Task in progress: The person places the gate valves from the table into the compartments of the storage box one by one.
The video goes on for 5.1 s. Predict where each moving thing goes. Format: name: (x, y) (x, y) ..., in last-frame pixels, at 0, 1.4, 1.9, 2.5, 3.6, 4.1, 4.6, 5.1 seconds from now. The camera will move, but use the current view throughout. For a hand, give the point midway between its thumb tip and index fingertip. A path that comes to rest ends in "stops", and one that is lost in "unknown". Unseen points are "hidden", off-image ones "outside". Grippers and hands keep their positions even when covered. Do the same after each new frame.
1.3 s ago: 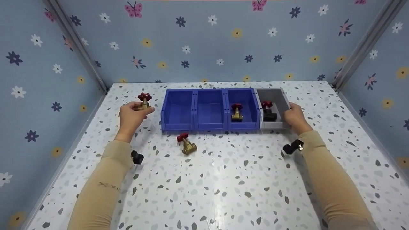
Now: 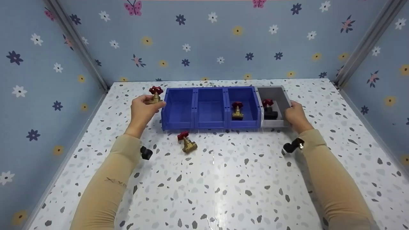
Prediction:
brass gate valve with red handle: (156, 95) (173, 93) (178, 93) (184, 93) (191, 93) (196, 93) (203, 93) (207, 94)
left hand: (156, 97) (173, 95) (178, 95) (184, 95) (191, 95) (196, 96) (203, 96) (207, 95)

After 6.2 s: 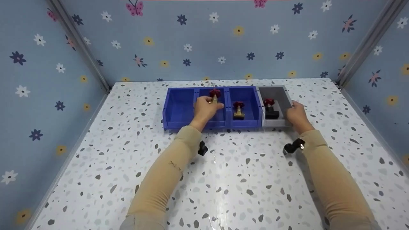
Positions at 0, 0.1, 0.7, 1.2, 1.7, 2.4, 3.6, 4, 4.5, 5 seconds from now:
brass gate valve with red handle: (215, 98) (215, 98) (216, 99) (217, 100) (217, 101) (218, 102) (218, 106) (218, 108) stops

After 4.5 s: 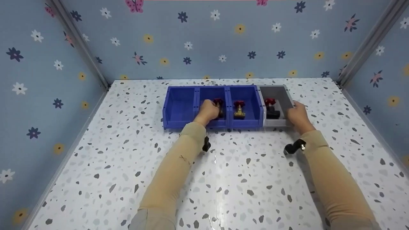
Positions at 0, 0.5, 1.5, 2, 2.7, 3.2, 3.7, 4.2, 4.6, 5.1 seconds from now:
left hand: (210, 106) (212, 104) (214, 103) (213, 101) (212, 99) (207, 98) (201, 99) (195, 102) (192, 107) (188, 113)

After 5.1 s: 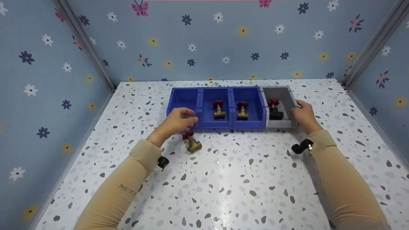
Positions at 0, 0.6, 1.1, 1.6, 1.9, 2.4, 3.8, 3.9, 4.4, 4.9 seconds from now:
left hand: (192, 114) (190, 119) (189, 125) (188, 135) (188, 140) (189, 145) (189, 144) (188, 145) (186, 145) (187, 141)

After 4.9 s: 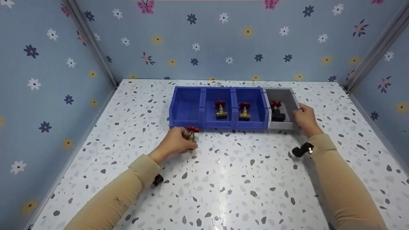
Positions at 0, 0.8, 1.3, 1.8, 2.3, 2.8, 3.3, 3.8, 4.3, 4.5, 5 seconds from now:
brass gate valve with red handle: (191, 136) (192, 130) (189, 124) (188, 118) (188, 114) (187, 111) (187, 107) (188, 104) (186, 101) (184, 100) (183, 98)
left hand: (189, 140) (190, 133) (188, 127) (187, 121) (187, 117) (186, 114) (187, 110) (187, 106) (185, 102) (184, 102) (182, 100)

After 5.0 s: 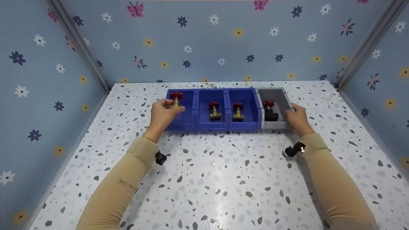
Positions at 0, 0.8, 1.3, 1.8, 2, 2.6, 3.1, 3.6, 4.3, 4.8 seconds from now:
brass gate valve with red handle: (176, 101) (179, 99) (181, 98) (182, 99) (182, 99) (183, 100) (185, 102) (185, 104) (186, 107) (186, 108)
left hand: (175, 103) (178, 100) (180, 98) (180, 99) (181, 99) (181, 101) (182, 102) (183, 103) stops

